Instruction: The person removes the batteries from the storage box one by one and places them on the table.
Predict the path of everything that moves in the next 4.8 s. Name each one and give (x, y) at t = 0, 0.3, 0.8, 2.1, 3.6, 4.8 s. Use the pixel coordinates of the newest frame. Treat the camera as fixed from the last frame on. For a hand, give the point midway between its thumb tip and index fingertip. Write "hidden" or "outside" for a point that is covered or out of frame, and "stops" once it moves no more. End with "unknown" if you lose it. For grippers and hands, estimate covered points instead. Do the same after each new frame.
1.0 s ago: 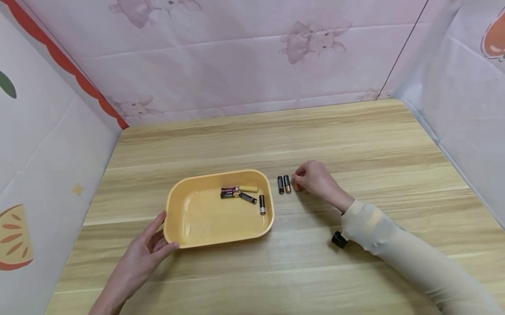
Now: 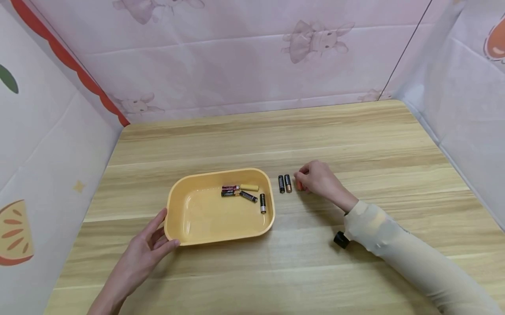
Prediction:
black and gold battery: (230, 193) (230, 193) (230, 193) (230, 193) (227, 198) (262, 155)
right hand: (292, 181) (293, 181) (294, 177) (224, 188) (229, 193) (258, 160)

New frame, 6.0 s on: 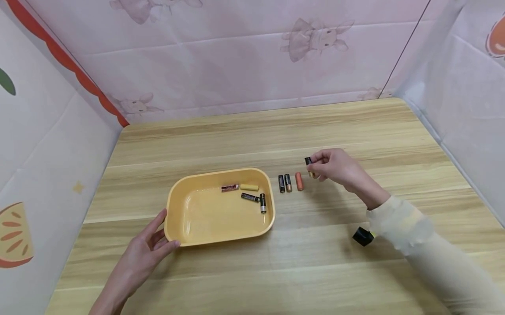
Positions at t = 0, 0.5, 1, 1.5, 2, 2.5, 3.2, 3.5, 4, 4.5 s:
black and gold battery: (310, 167) (310, 176) (309, 178) (305, 180) stops
right hand: (304, 167) (304, 176) (304, 179) (304, 178) (304, 177) (301, 171) (259, 150) (235, 159) (227, 179) (224, 188)

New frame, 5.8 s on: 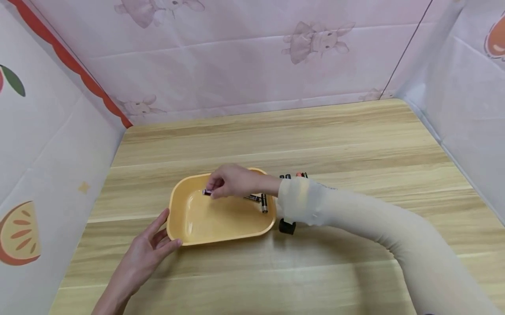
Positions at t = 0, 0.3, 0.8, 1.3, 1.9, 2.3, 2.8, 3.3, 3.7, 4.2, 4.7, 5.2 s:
dark red and silver battery: (209, 192) (215, 177) (247, 149) (281, 142) (310, 148) (319, 160) (319, 173) (317, 179) stops
right hand: (209, 196) (212, 182) (244, 155) (276, 145) (304, 148) (312, 159) (312, 174) (311, 181) stops

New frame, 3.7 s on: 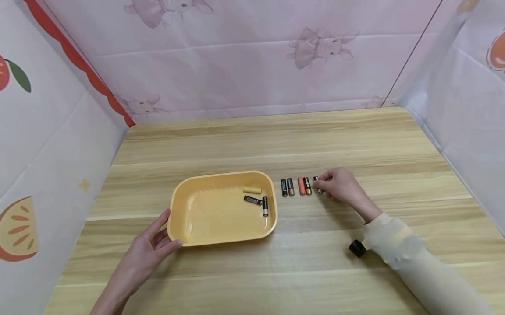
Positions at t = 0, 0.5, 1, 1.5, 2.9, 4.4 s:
black battery: (253, 200) (253, 200) (253, 200) (253, 200) (253, 200) (237, 199)
right hand: (311, 186) (310, 185) (311, 185) (311, 185) (248, 176) (236, 204)

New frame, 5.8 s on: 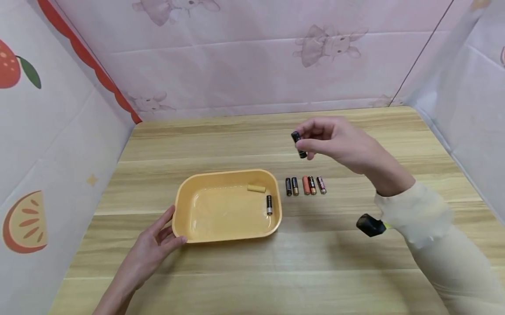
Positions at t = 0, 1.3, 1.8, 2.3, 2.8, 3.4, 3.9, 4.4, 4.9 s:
black battery: (299, 144) (339, 159) (337, 172) (334, 178) (329, 184) stops
right hand: (291, 144) (332, 158) (330, 169) (327, 177) (323, 183) (322, 182) (324, 181) (325, 178) (302, 151)

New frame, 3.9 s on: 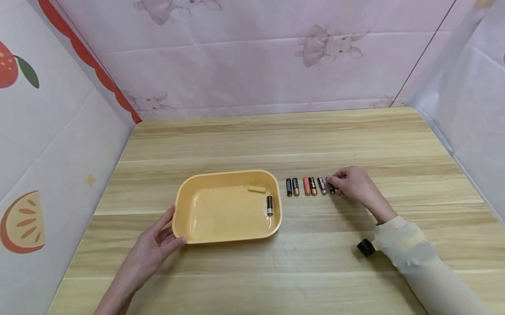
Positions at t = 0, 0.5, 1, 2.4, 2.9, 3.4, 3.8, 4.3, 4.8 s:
yellow battery: (257, 188) (257, 188) (257, 188) hidden (245, 200) (231, 202) (252, 185) (296, 160) (331, 157)
right hand: (325, 182) (326, 179) (303, 152) (251, 191) (246, 201) (228, 205) (245, 185) (290, 161) (325, 158)

